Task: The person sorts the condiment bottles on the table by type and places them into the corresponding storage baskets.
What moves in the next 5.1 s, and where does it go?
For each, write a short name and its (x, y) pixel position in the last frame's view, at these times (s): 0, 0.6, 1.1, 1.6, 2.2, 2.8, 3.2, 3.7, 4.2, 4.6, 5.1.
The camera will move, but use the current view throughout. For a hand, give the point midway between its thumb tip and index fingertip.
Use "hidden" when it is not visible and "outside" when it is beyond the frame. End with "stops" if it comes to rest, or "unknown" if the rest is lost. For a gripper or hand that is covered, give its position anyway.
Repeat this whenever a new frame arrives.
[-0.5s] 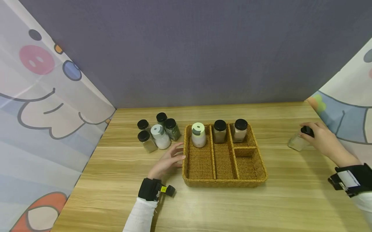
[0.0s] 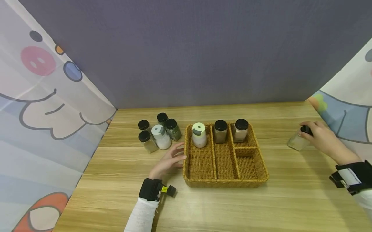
black-lidded jar of pale powder: (301, 139) (293, 131) (280, 127) (268, 125) (254, 129) (249, 134) (246, 136) (244, 138) stops
right hand: (305, 129) (298, 123) (282, 120) (271, 119) (255, 124) (249, 129) (245, 131) (241, 135) (239, 137) stops

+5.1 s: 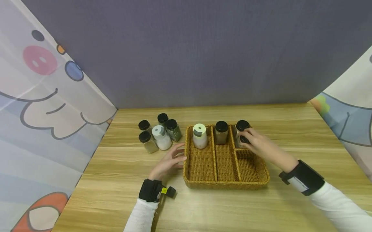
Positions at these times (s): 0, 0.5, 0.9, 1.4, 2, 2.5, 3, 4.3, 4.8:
right hand: (240, 141) (241, 141) (241, 142) (244, 139) (254, 134) (263, 134) (264, 141) (262, 147) (262, 147)

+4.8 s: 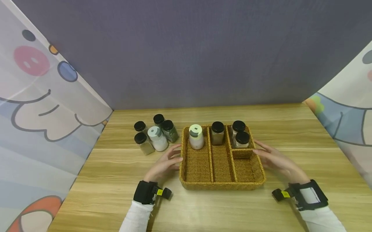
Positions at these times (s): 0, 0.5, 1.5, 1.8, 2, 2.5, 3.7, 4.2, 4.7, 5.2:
white shaker with pale blue lid: (158, 139) (158, 139) (158, 139) (158, 139) (158, 140) (158, 139) (158, 140) (159, 139) (161, 136) (167, 136)
left hand: (180, 154) (179, 154) (164, 139) (163, 135) (162, 134) (158, 133) (160, 135) (159, 135) (163, 131) (169, 131)

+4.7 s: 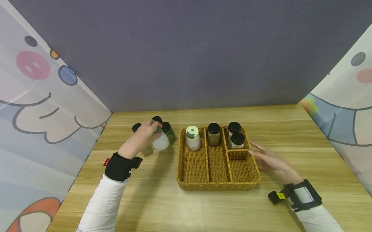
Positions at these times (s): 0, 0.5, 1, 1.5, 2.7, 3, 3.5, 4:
white shaker with pale blue lid: (159, 137) (164, 137) (173, 140) (185, 144) (192, 152) stops
left hand: (160, 132) (166, 132) (175, 135) (189, 141) (198, 151) stops

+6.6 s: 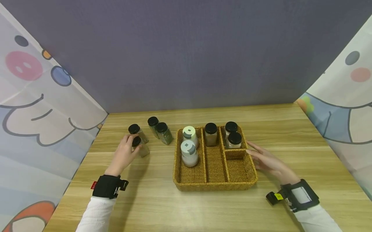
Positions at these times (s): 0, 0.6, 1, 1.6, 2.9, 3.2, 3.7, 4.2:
black-lidded jar of tan spice: (140, 146) (140, 146) (140, 147) (142, 146) (157, 132) (163, 130) (174, 127) (184, 126)
left hand: (136, 142) (137, 142) (137, 142) (140, 141) (159, 127) (164, 124) (176, 121) (188, 120)

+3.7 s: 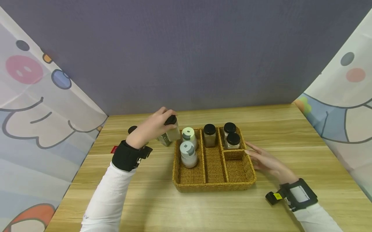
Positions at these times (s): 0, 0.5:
black-lidded jar of tan spice: (173, 128) (183, 127)
left hand: (175, 122) (187, 121)

